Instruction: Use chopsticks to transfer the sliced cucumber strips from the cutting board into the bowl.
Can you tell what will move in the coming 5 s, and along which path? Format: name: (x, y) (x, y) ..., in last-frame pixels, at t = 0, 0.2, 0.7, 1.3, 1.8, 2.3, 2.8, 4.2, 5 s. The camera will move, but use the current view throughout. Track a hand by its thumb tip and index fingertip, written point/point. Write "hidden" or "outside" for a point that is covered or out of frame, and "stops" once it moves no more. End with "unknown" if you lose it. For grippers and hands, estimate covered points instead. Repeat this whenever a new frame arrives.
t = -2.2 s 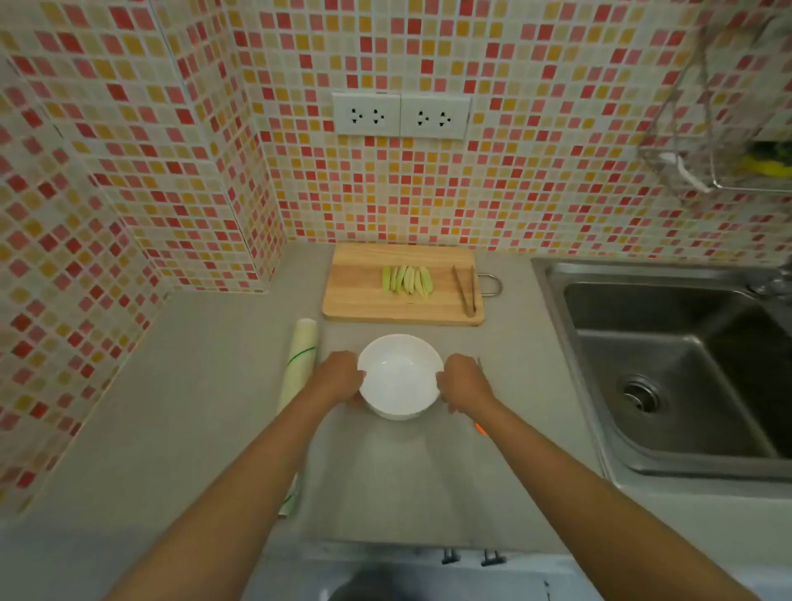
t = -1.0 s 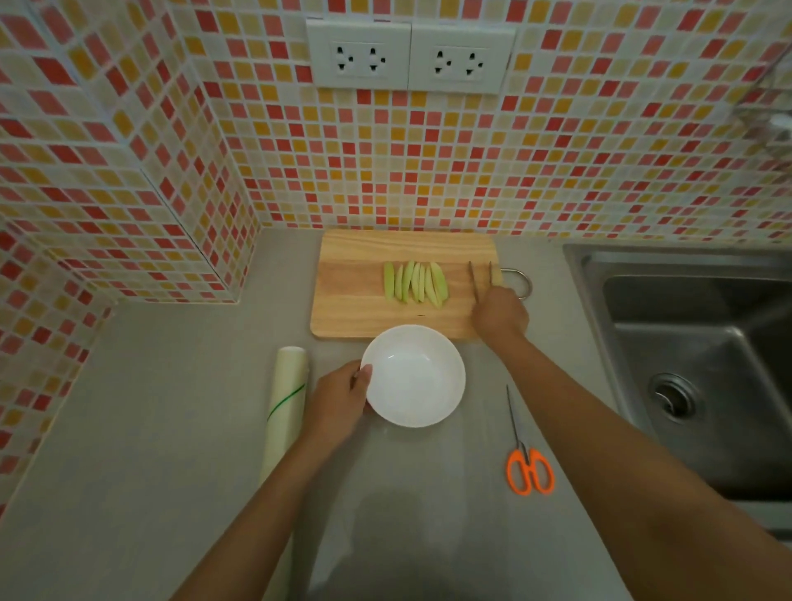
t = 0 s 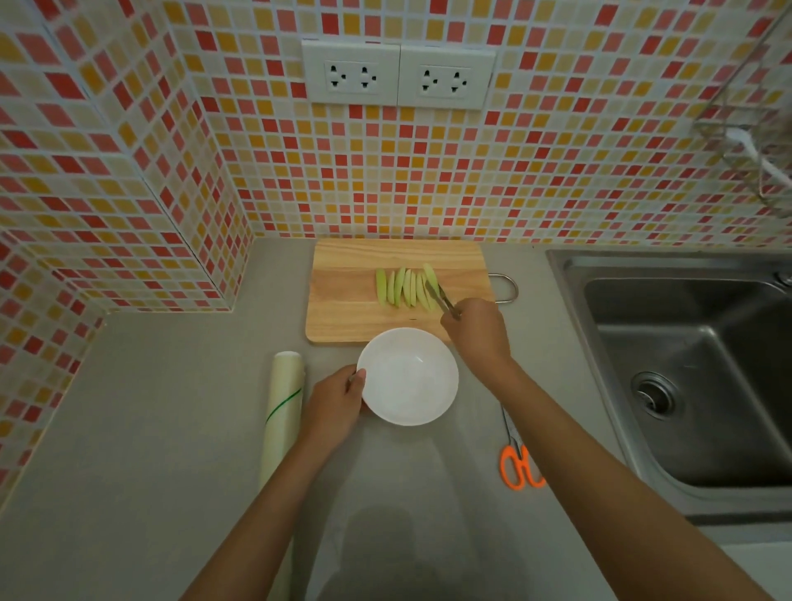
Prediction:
small metal tongs: (443, 301) (441, 359) (445, 320) (441, 310) (445, 328) (435, 297) (438, 392) (427, 374) (406, 295)
cucumber strip: (433, 283) (421, 331) (424, 389) (424, 389) (424, 389) (424, 389) (424, 389) hidden hidden
cucumber strip: (423, 291) (423, 291) (423, 291) (426, 293) (415, 392) (415, 392) (415, 392) hidden hidden
cucumber strip: (420, 289) (420, 289) (420, 289) (420, 289) (420, 289) (426, 283) (422, 379) hidden hidden
cucumber strip: (413, 289) (413, 289) (413, 289) (413, 289) (413, 289) (413, 289) (413, 289) (423, 373) hidden
cucumber strip: (407, 286) (407, 286) (407, 286) (407, 286) (407, 286) (407, 286) (407, 286) (417, 377) hidden
right hand: (453, 319)/(462, 333) (449, 377)/(464, 399) (453, 339)/(463, 359) (450, 328)/(465, 342) (449, 345)/(463, 366) (442, 314)/(451, 322) (445, 402)/(458, 422) (430, 389)/(443, 410) (412, 309)/(416, 313)

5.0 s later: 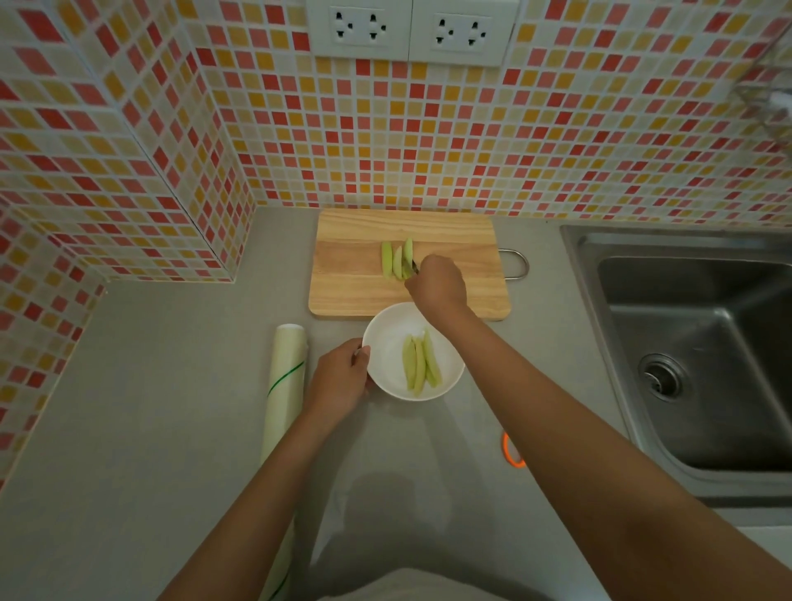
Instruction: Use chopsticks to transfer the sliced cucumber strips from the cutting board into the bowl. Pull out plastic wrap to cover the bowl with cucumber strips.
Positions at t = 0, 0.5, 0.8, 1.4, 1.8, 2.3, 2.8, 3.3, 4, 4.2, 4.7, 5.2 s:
white bowl: (413, 352) (413, 351) (414, 351) (413, 351) (412, 351) (414, 350) (414, 351) (413, 350) (414, 351) (413, 351) (414, 355) (418, 398)
small metal tongs: (412, 269) (430, 372) (414, 358) (405, 269) (436, 341) (417, 280) (406, 269) (419, 380) (469, 254) (469, 257) (473, 272) (473, 272)
cucumber strip: (408, 255) (415, 342) hidden hidden hidden hidden hidden hidden hidden hidden hidden hidden
cucumber strip: (397, 261) (397, 261) (397, 261) (401, 261) (416, 320) (423, 356) stops
cucumber strip: (386, 259) (386, 259) (386, 259) (386, 259) (386, 259) (386, 259) (394, 255) (399, 355) (397, 369) stops
left hand: (363, 345)/(375, 351) (362, 345)/(374, 355) (361, 344)/(373, 360) (359, 343)/(374, 355) (359, 344)/(374, 362) (358, 343)/(372, 364) (358, 344)/(373, 362) (359, 343)/(373, 362) (358, 344)/(374, 360) (359, 344)/(372, 361) (361, 346)/(373, 365) (359, 386)/(371, 404)
right hand: (418, 283)/(422, 287) (439, 387)/(458, 407) (421, 372)/(438, 394) (415, 284)/(416, 289) (445, 357)/(466, 378) (422, 295)/(439, 309) (412, 286)/(426, 298) (427, 393)/(440, 408) (474, 270)/(484, 276) (467, 274)/(482, 277) (461, 341)/(468, 371) (469, 387)/(469, 418)

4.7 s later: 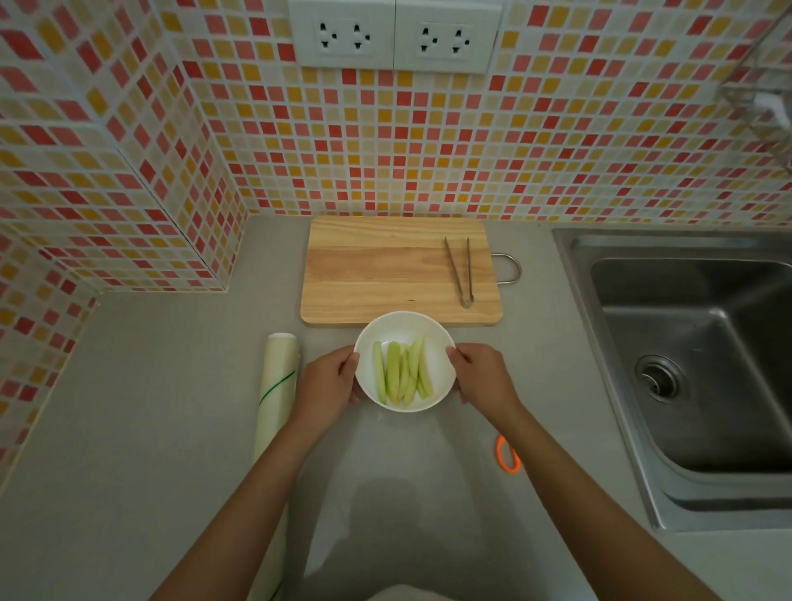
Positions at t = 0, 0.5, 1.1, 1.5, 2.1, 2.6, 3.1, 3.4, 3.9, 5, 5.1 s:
white bowl: (405, 362) (409, 405) (412, 411) stops
roll of plastic wrap with green stripe: (270, 446) (270, 446) (270, 446) (277, 444) (369, 419) (376, 431) (378, 415) (371, 402) (377, 389) (361, 342) (358, 342)
left hand: (352, 354)/(364, 373) (350, 394)/(362, 413) (287, 393)/(263, 383) (289, 412)/(261, 426) (370, 378)/(374, 395) (377, 390)/(382, 412) (381, 373)/(386, 390) (377, 358)/(377, 377) (386, 341)/(380, 366) (354, 294)/(355, 314) (347, 294)/(349, 317)
right hand: (452, 347)/(460, 377) (460, 393)/(461, 424) (467, 393)/(460, 397) (471, 396)/(472, 393) (395, 287)/(400, 306) (435, 317)/(434, 326) (436, 333)/(425, 357) (434, 358)/(431, 372) (436, 382)/(427, 395) (424, 447)/(427, 489) (443, 436)/(434, 480)

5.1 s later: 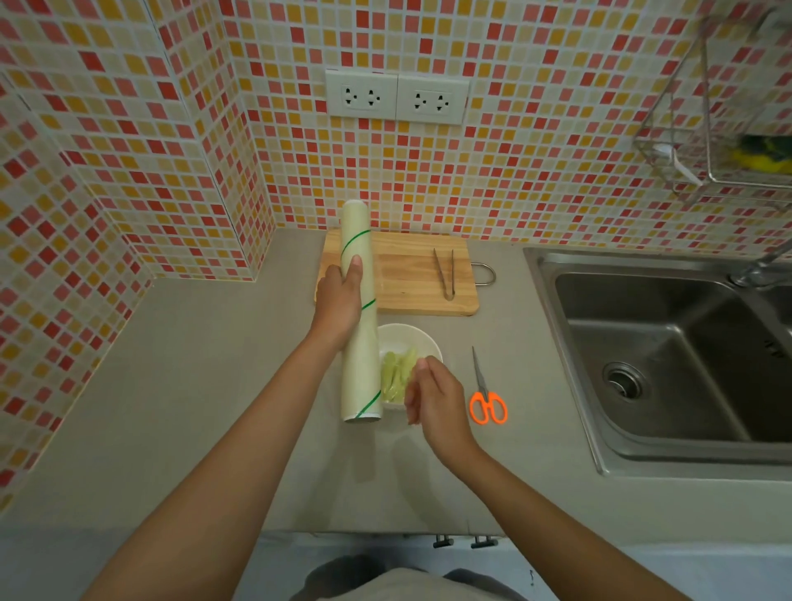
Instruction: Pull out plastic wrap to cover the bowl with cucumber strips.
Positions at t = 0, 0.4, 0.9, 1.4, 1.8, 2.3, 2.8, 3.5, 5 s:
roll of plastic wrap with green stripe: (360, 309) (364, 316) (361, 319) (386, 349) (376, 362) (368, 363) (353, 361) (346, 352) (339, 363)
left hand: (355, 254)/(356, 277) (360, 261)/(360, 282) (357, 266)/(356, 289) (390, 292)/(391, 317) (402, 323)/(389, 336) (393, 331)/(382, 338) (367, 323)/(365, 331) (358, 314)/(350, 308) (338, 329)/(348, 338)
right hand: (420, 359)/(413, 389) (389, 336)/(399, 361) (391, 355)/(393, 372) (418, 307)/(410, 331) (429, 319)/(415, 332) (456, 327)/(441, 335) (470, 328)/(456, 331) (475, 332)/(462, 333) (461, 350)/(454, 349)

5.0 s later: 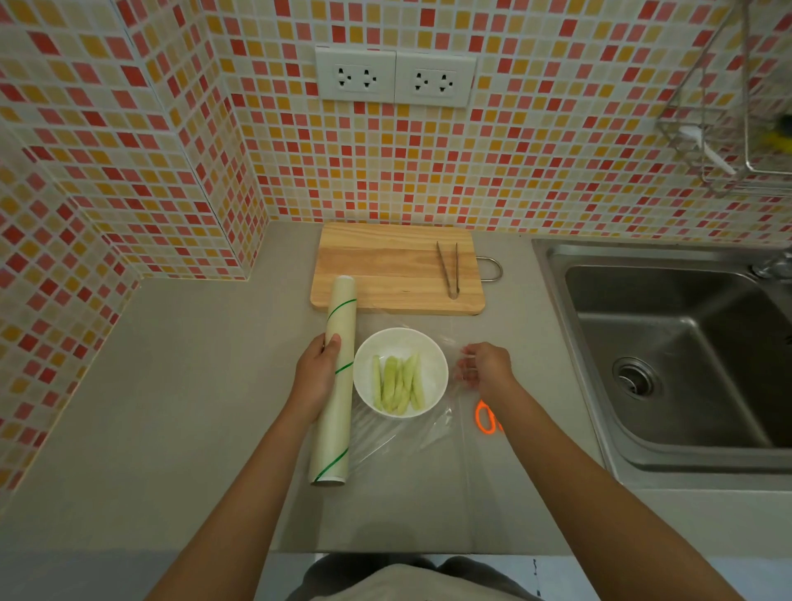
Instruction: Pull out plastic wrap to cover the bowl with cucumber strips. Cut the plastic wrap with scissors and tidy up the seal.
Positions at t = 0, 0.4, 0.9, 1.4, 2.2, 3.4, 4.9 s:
roll of plastic wrap with green stripe: (337, 374) (339, 374) (338, 376) (338, 375) (330, 377) (320, 378) (322, 369)
orange-handled scissors: (485, 409) (485, 409) (485, 409) (485, 409) (485, 409) (485, 409) (452, 437)
left hand: (334, 336)/(346, 344) (337, 336)/(346, 344) (337, 337)/(344, 349) (350, 335)/(346, 345) (329, 336)/(335, 359) (323, 339)/(331, 360) (315, 341)/(325, 351)
right hand: (466, 355)/(459, 353) (440, 333)/(427, 327) (438, 339)/(422, 332) (438, 345)/(420, 340) (442, 343)/(422, 341) (443, 344)/(424, 340) (449, 437)/(441, 453)

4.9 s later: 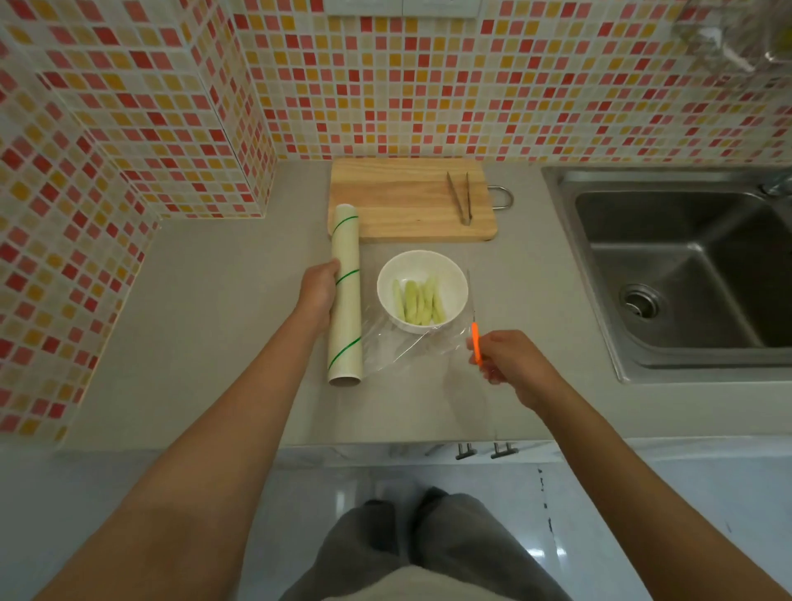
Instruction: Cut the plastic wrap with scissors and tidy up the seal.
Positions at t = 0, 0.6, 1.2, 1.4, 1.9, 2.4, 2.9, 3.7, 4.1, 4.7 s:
orange-handled scissors: (475, 332) (387, 413) (365, 379) (365, 377) (366, 351) (370, 334) (367, 315) (370, 283) (371, 265) (373, 240)
right hand: (471, 340)/(464, 355) (373, 400)/(377, 454) (356, 376)/(355, 420) (357, 371)/(356, 414) (358, 343)/(360, 390) (359, 325)/(368, 371) (358, 306)/(366, 351) (360, 269)/(365, 315) (361, 250)/(366, 295) (365, 226)/(368, 267)

